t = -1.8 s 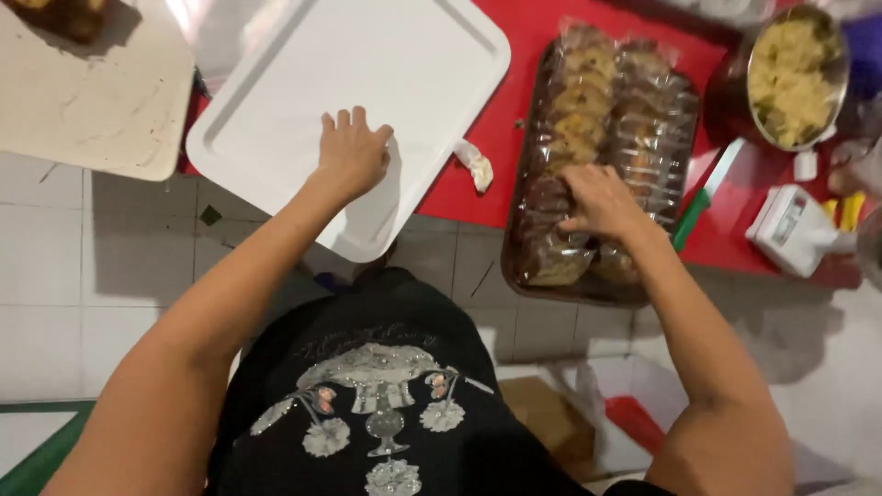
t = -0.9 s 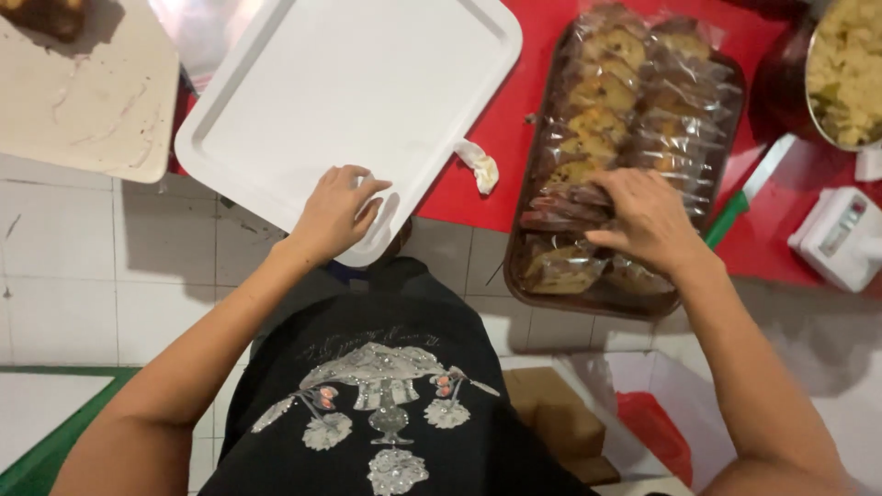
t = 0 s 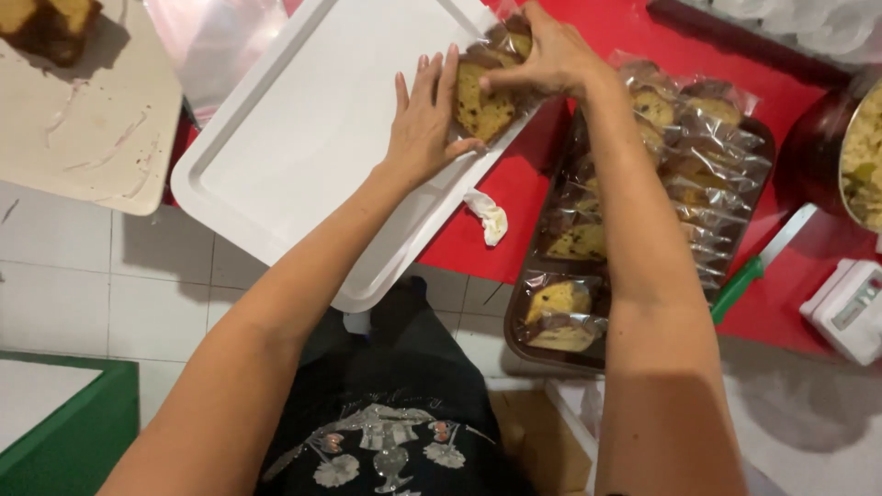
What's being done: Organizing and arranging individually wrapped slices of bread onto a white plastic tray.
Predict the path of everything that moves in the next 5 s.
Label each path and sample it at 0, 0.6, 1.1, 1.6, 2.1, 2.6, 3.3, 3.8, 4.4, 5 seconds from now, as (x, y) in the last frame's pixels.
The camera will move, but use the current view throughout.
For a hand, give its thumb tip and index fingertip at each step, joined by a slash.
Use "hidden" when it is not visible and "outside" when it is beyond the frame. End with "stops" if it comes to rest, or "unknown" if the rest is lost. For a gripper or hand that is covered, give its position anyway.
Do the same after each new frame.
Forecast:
bunch of wrapped bread slices: (493, 80) (492, 89) (488, 91) (488, 118) stops
bunch of wrapped bread slices: (560, 316) (560, 316) (560, 316) (560, 316) (568, 322) (560, 334) (554, 333) (574, 318) (443, 148) (454, 143)
left hand: (490, 150)/(452, 51) (488, 145)/(455, 61) (475, 122)/(455, 52) (497, 233)/(511, 216) (535, 337)/(547, 312) (486, 272)/(488, 255) (532, 380)/(531, 362) (501, 306)/(509, 296) (429, 172)/(410, 118) (433, 125)/(441, 86)
right hand: (481, 83)/(510, 25) (496, 60)/(524, 22) unknown

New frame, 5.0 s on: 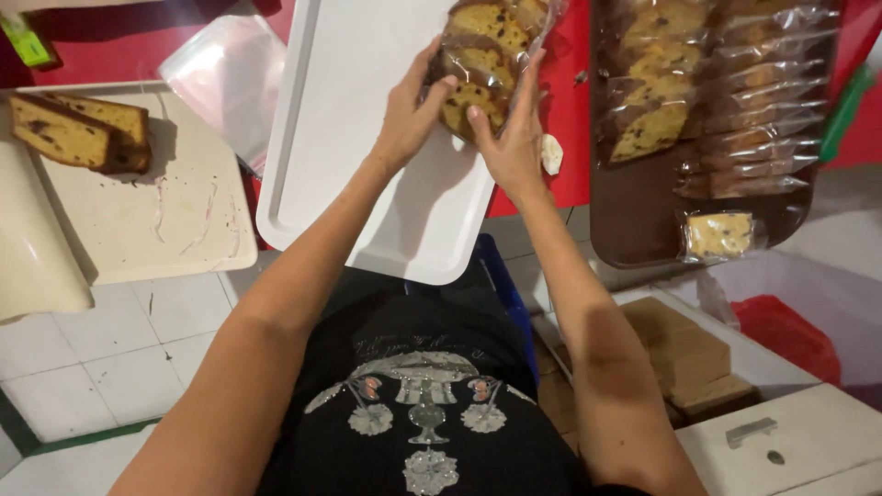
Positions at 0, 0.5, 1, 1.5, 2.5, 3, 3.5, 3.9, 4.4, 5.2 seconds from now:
bunch of wrapped bread slices: (719, 234) (719, 234) (719, 234) (719, 234) (733, 217) (734, 212) (722, 208) (711, 211) (468, 145) (442, 150)
left hand: (449, 77)/(442, 35) outside (471, 20)/outside (442, 46)/(415, 23) (683, 230)/(702, 182) (693, 235)/(709, 183) (690, 232)/(702, 190) (691, 239)/(700, 192) (478, 181)/(463, 131) (428, 173)/(416, 124)
right hand: (473, 105)/(541, 54) outside (562, 8)/outside (548, 103)/(574, 63) (744, 243)/(776, 203) (737, 233)/(780, 180) (726, 219)/(759, 188) (711, 236)/(739, 200) (482, 186)/(494, 133) (439, 174)/(475, 113)

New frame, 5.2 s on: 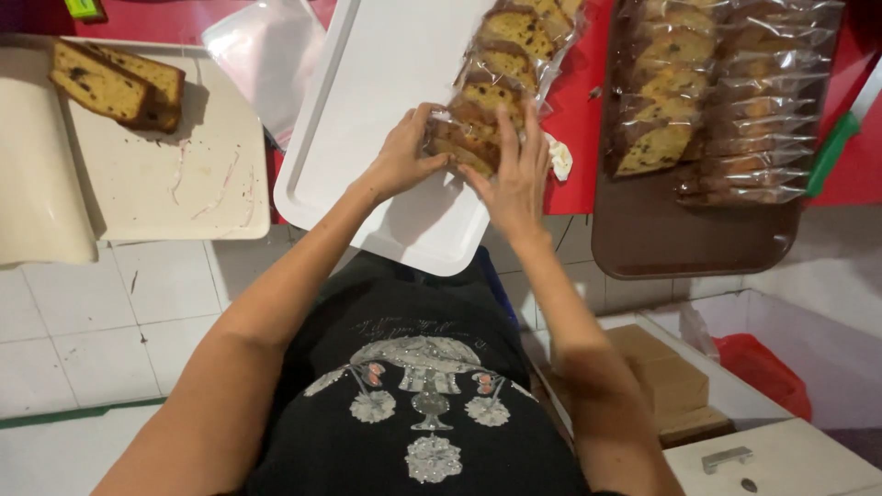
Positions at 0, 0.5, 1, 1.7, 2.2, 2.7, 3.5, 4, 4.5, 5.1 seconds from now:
bunch of wrapped bread slices: (466, 141) (472, 144) (479, 145) (492, 127) stops
bunch of wrapped bread slices: (659, 121) (659, 121) (659, 121) (648, 133) (640, 156) (674, 174) (522, 223) (460, 186) stops
left hand: (451, 160)/(445, 113) (450, 152)/(455, 107) (446, 134)/(448, 92) (579, 173)/(603, 146) (637, 184)/(640, 136) (653, 212)/(648, 176) (509, 243)/(514, 198) (433, 205)/(449, 157) (442, 199)/(438, 142) (449, 188)/(443, 124)
right hand: (461, 162)/(505, 103) (463, 163)/(539, 124) (620, 171)/(662, 109) (640, 168)/(660, 100) (660, 174)/(671, 134) (684, 183)/(686, 178) (524, 246)/(572, 179) (453, 211)/(522, 181) (451, 220)/(512, 196) (460, 218)/(514, 196)

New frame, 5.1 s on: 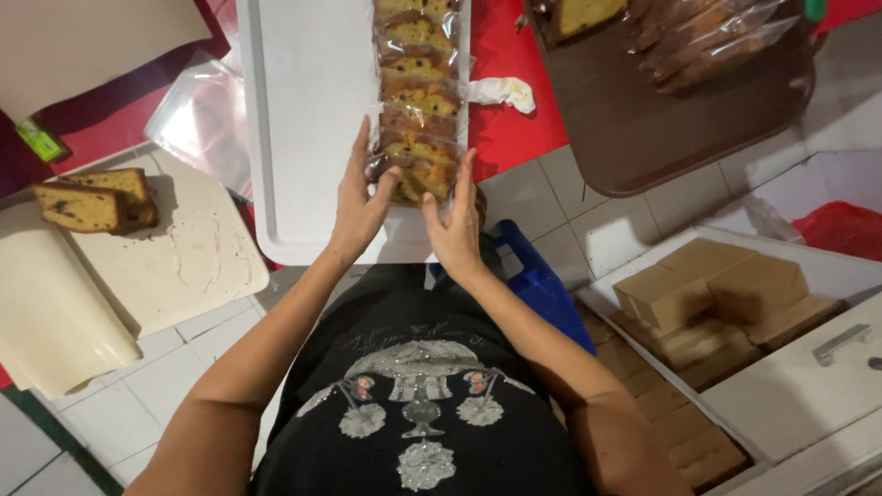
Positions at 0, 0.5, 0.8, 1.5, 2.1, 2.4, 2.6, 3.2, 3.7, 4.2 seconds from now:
bunch of wrapped bread slices: (587, 14) (587, 14) (587, 14) outside outside outside (587, 14) (410, 208) (398, 211) (406, 205)
left hand: (397, 170)/(363, 111) (456, 97)/(446, 38) (551, 26)/outside (563, 8)/outside (598, 10)/outside (588, 8)/outside (579, 16)/outside (400, 240)/(378, 193) (375, 210)/(367, 188) (376, 206)/(366, 181)
right hand: (430, 196)/(471, 152) (577, 106)/(606, 60) (591, 12)/outside (581, 13)/outside (603, 14)/outside (609, 19)/outside (606, 41)/outside (430, 241)/(415, 181) (398, 234)/(413, 177) (416, 220)/(461, 179)

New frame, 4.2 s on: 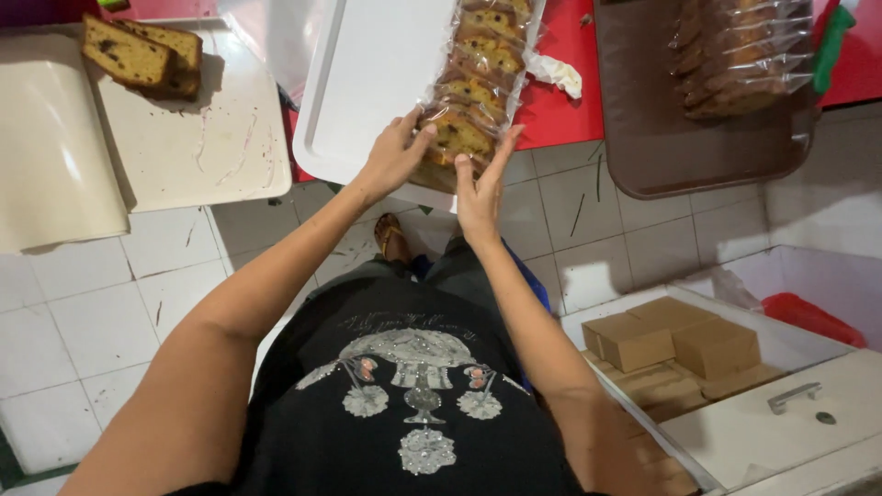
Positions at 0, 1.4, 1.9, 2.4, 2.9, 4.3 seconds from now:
bunch of wrapped bread slices: hidden (497, 7) outside outside outside outside
bunch of wrapped bread slices: (491, 28) (477, 68) (477, 59) stops
bunch of wrapped bread slices: (477, 83) (465, 112) stops
bunch of wrapped bread slices: (455, 143) (448, 162) stops
left hand: (436, 125)/(425, 110) (456, 1)/outside outside outside outside unknown
right hand: (464, 155)/(517, 127) (549, 45)/(552, 35) outside outside outside outside

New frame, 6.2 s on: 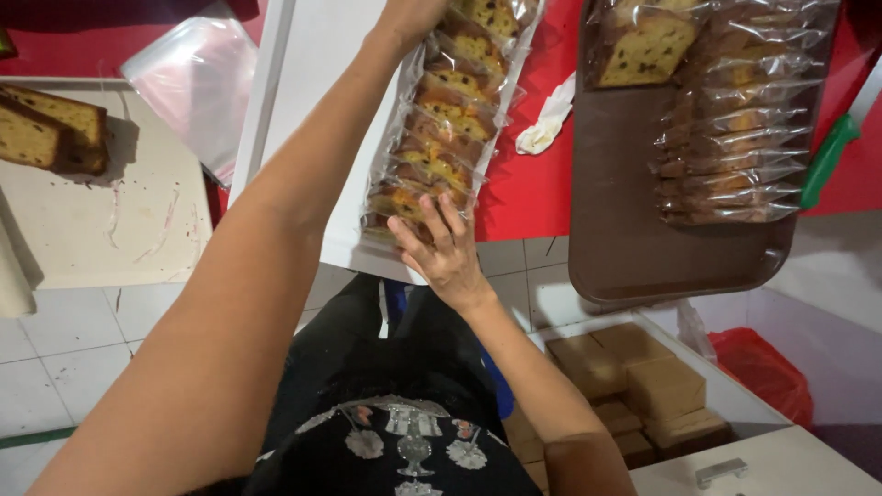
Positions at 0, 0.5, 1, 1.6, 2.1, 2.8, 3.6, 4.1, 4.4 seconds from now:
bunch of wrapped bread slices: hidden (468, 34) (468, 34) (468, 34) (468, 34) outside outside outside outside
bunch of wrapped bread slices: (460, 69) (463, 44) stops
bunch of wrapped bread slices: (444, 124) (444, 103) stops
single wrapped bread slice: hidden hidden (403, 244) (393, 248) (480, 164) outside outside outside outside
right hand: (400, 240)/(390, 222) (418, 243)/(466, 201) (409, 252)/(458, 219) (404, 271)/(400, 244) (493, 194)/(504, 160) outside outside outside outside

